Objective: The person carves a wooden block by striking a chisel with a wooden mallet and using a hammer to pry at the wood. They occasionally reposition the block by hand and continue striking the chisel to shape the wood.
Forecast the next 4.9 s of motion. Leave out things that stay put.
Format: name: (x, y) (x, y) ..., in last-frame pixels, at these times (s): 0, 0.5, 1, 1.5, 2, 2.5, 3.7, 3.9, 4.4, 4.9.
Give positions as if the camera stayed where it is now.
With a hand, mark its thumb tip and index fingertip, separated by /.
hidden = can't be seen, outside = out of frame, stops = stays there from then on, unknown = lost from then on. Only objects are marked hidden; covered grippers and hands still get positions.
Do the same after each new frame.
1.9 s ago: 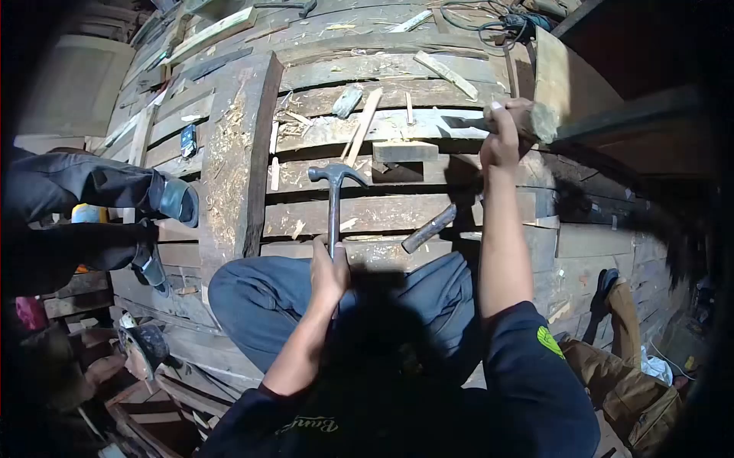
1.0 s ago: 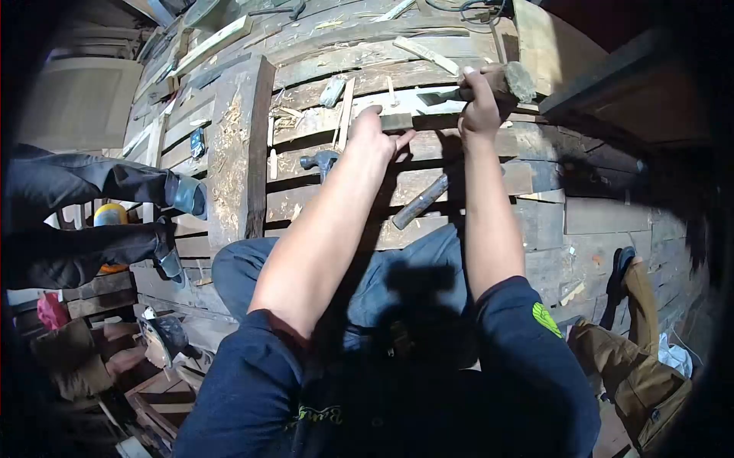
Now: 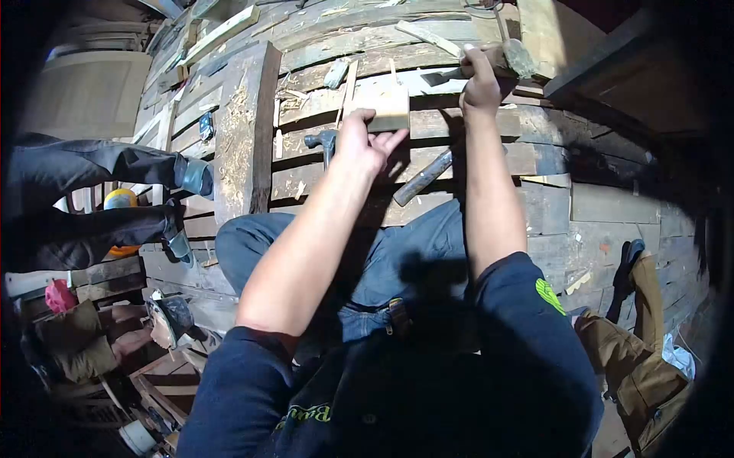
metal claw hammer: (326, 147) (326, 147) (326, 147) (325, 174) (327, 170) (326, 167) (159, 277) (235, 212) (207, 309) (309, 202)
wooden-handled chisel: (479, 66) (472, 65) (457, 64) (404, 73) (380, 94) (389, 115) (352, 140) (344, 142) (350, 137) (352, 137)
left hand: (372, 111)/(378, 112) (373, 129)/(379, 128) (373, 128)/(378, 129) (333, 201)/(314, 189) (332, 204)/(321, 191) (328, 189)/(326, 184) (232, 275)/(268, 268) (284, 239)/(302, 241) (295, 266)/(304, 263) (337, 229)/(322, 232)
right hand: (464, 49)/(470, 56) (461, 49)/(472, 47) (445, 49)/(462, 46) (376, 76)/(392, 60) (360, 92)/(377, 76) (369, 110)/(388, 93) (337, 128)/(343, 122) (340, 124)/(340, 119) (341, 121)/(348, 117) (344, 118)/(344, 114)

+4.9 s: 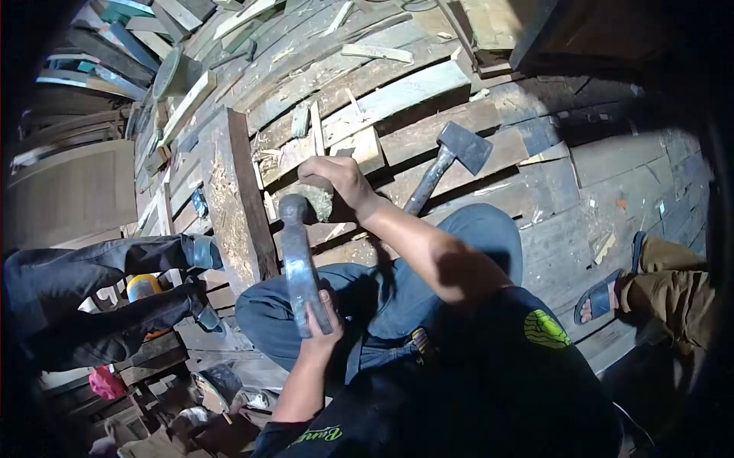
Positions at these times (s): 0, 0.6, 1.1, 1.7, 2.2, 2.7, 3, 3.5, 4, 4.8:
metal claw hammer: (302, 269) (204, 379) (282, 280) (230, 318) (279, 269) (311, 251) (311, 252) (312, 251) (344, 251) (318, 254)
left hand: (332, 292)/(322, 294) (265, 321)/(298, 325) (316, 303)/(318, 302) (282, 310)/(308, 312) (292, 287)/(322, 299) (308, 259)/(329, 274) (309, 260)/(330, 273) (310, 259)/(331, 273) (346, 257)/(342, 257) (308, 173)/(336, 181)
right hand: (306, 180)/(305, 176) (303, 179)/(306, 171) (307, 176)/(303, 171) (306, 178)/(305, 172) (307, 187)/(304, 167) (297, 214)/(300, 177) (304, 220)/(306, 185) (311, 220)/(308, 190) (308, 218)/(300, 188) (372, 127)/(391, 114)

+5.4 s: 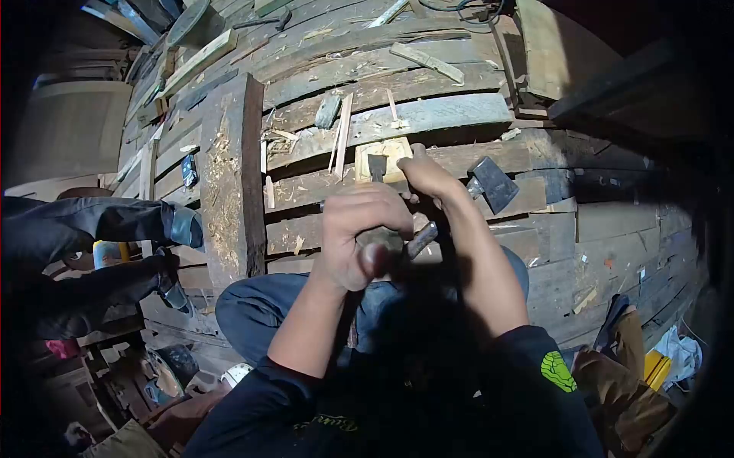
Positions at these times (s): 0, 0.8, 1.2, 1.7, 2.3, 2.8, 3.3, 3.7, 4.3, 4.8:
metal claw hammer: (352, 332) (352, 332) (347, 251) (347, 242) (357, 263) stops
wooden-handled chisel: (378, 235) (373, 214) (373, 214) (442, 145) (369, 200) (351, 200) (287, 119) (327, 185) (342, 190) (319, 169)
small pale wooden block: (384, 160) (384, 163) (362, 187) (366, 176) (349, 169) (386, 160) (381, 165) stops
left hand: (389, 251)/(402, 231) (201, 208)/(228, 170) (349, 272)/(331, 261) (355, 274)/(341, 261) (281, 196)/(308, 156) (356, 183)/(364, 175) (216, 95)/(235, 90) (276, 196)/(322, 156) (241, 273)/(336, 153) (237, 210)/(319, 132)
right hand: (404, 162)/(411, 156) (408, 148)/(420, 138) (361, 287)/(347, 198) (429, 150)/(436, 125) (348, 207)/(359, 166) (394, 158)/(403, 159) (393, 167)/(408, 157) (394, 165)/(399, 148) (394, 163)/(401, 147) (400, 156)/(410, 150)

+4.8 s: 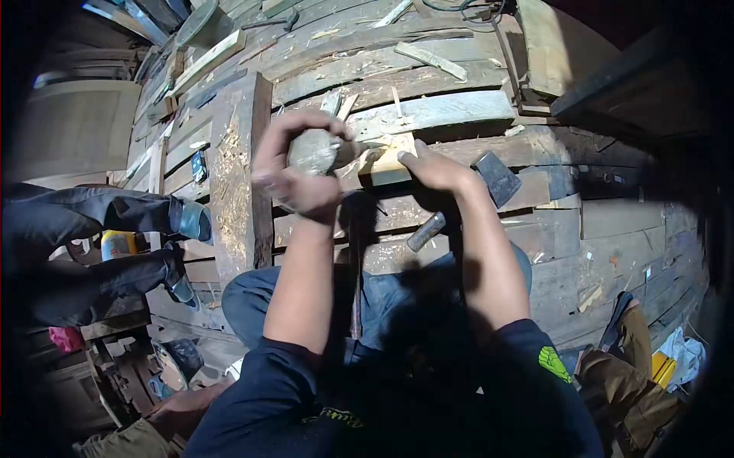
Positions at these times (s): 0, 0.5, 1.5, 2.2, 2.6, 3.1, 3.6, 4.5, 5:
metal claw hammer: (357, 252) (357, 252) (356, 223) (258, 220) (161, 359) (225, 273) (262, 254) (235, 265) (263, 271)
wooden-handled chisel: (323, 152) (409, 139) (407, 124) (414, 110) (350, 168) (346, 169) (344, 175) (339, 180) (335, 187)
left hand: (247, 184)/(324, 119) (342, 141)/(385, 100) (353, 252)/(350, 247) (266, 234)/(288, 225) (251, 367)/(269, 326) (326, 314)/(314, 299) (299, 309)/(312, 294) (242, 314)/(293, 296) (326, 303)/(335, 290)
right hand: (404, 149)/(414, 144) (390, 170)/(388, 120) (430, 94)/(431, 64) (381, 117)/(387, 90) (321, 194)/(334, 148) (324, 191)/(337, 148) (324, 190)/(333, 152) (323, 195)/(333, 157) (321, 204)/(328, 166)

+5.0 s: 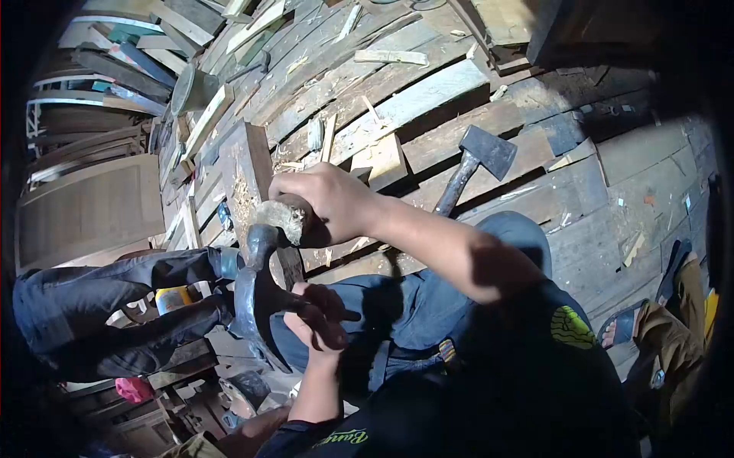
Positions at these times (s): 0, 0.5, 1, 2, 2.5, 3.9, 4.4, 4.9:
metal claw hammer: (264, 295) (252, 313) (250, 309) (251, 327) (250, 324) (248, 321) (253, 312) (273, 289)
wooden-handled chisel: (290, 218) (317, 235) (372, 100) (314, 244) (311, 249) (296, 234) (297, 218) (402, 86)
left hand: (307, 314)/(325, 301) (280, 333)/(305, 312) (271, 333)/(294, 307) (284, 346)/(306, 318) (284, 344)/(297, 311) (276, 337)/(308, 318) (278, 328)/(307, 304) (290, 314)/(322, 303)
right hand: (284, 234)/(282, 201) (309, 250)/(291, 241) (338, 113)/(341, 102) (308, 237)/(295, 227) (300, 241)/(293, 230) (296, 229)/(285, 212) (284, 233)/(283, 199) (389, 61)/(391, 48)

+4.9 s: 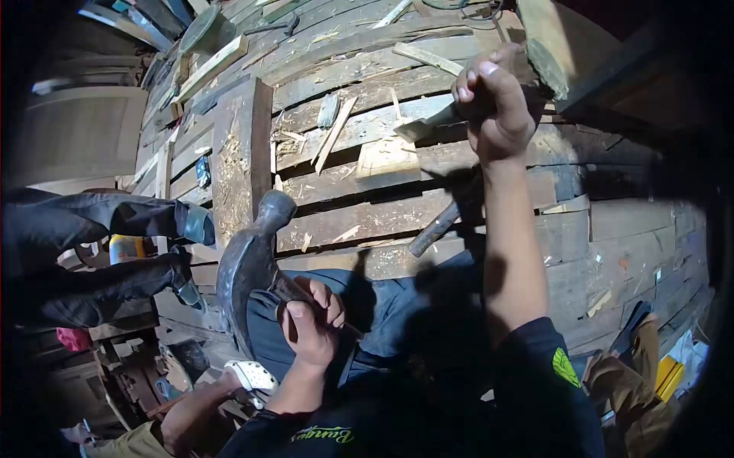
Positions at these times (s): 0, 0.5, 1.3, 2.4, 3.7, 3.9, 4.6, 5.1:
metal claw hammer: (266, 273) (259, 254) (190, 283) (199, 285) (266, 258) (276, 268) (279, 300) (283, 266)
wooden-handled chisel: (482, 97) (424, 96) (411, 105) (331, 185) (334, 182) (336, 186) (331, 214) (335, 188)
left hand: (287, 307)/(318, 298) (277, 287)/(312, 284) (225, 325)/(290, 293) (245, 324)/(286, 287) (312, 297)/(330, 278) (319, 310)/(333, 290) (324, 331)/(328, 297) (334, 301)/(339, 293)
right hand: (483, 69)/(484, 57) (394, 94)/(407, 77) (368, 114)/(378, 115) (308, 193)/(325, 161) (311, 197)/(325, 164) (311, 197)/(325, 168) (318, 214)/(318, 196) (311, 203)/(319, 171)

